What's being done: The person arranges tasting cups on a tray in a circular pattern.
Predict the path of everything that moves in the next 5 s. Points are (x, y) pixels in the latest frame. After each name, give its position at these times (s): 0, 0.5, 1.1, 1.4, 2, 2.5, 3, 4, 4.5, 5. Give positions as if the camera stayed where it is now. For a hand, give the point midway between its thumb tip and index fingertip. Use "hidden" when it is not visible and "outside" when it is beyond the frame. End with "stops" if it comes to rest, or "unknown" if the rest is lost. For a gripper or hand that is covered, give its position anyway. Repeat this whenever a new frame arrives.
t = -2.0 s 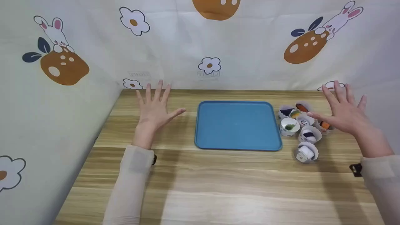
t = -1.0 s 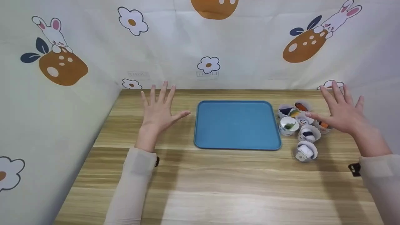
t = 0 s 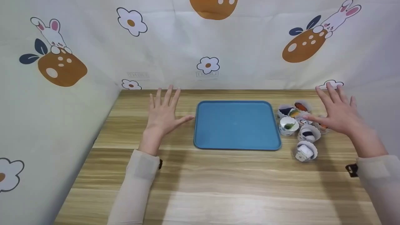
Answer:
left hand: (184, 104) (187, 106) (192, 111) (194, 116) (196, 127) (198, 131) (198, 135) unknown

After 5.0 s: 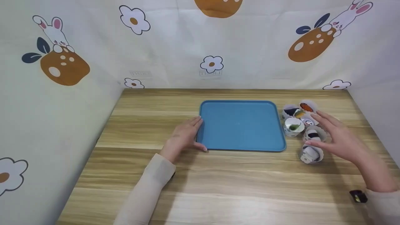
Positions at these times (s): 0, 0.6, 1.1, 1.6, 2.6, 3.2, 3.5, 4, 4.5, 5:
right hand: (306, 130) (309, 137) (315, 141) (319, 146) (325, 149) (324, 153) (324, 153) (321, 153) (316, 154) (311, 155)

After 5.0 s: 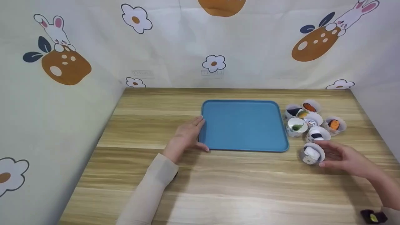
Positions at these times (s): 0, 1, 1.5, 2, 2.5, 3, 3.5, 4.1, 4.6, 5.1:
paper cup with white sushi: (313, 154) (312, 155) (310, 156) (309, 154) (306, 152) (300, 147) (293, 143) (286, 138) (279, 132) (270, 129)
right hand: (314, 155) (307, 157) (305, 157) (305, 155) (302, 153) (296, 149) (289, 144) (282, 140) (275, 134) (267, 131)

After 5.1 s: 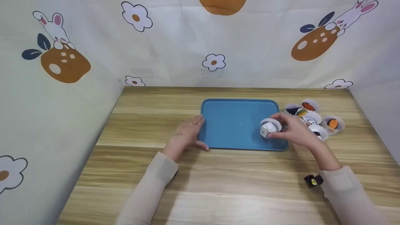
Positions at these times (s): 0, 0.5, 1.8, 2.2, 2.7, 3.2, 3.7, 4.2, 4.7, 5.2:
paper cup with white sushi: (270, 128) (263, 124) (251, 110) (247, 106) (244, 103) (242, 101) stops
right hand: (267, 130) (260, 125) (248, 110) (245, 107) (241, 103) (239, 101) (238, 102) (238, 103) (238, 102) (242, 102)

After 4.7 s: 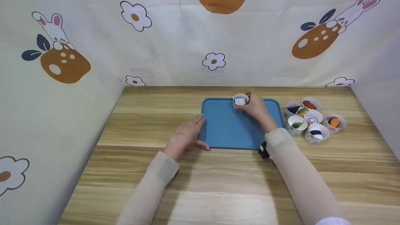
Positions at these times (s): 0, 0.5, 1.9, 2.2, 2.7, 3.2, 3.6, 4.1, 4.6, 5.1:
right hand: (239, 101) (242, 101) (248, 104) (250, 105) (254, 105) (260, 106) (268, 106) (278, 105) (292, 105) (305, 107)

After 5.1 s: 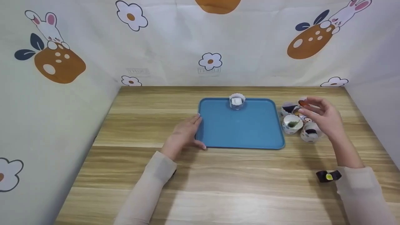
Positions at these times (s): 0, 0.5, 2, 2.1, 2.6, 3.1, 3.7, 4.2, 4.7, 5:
right hand: (301, 106) (316, 108) (328, 113) (327, 114) (327, 117) (326, 120) (327, 120) (330, 118) (331, 116) (330, 115)

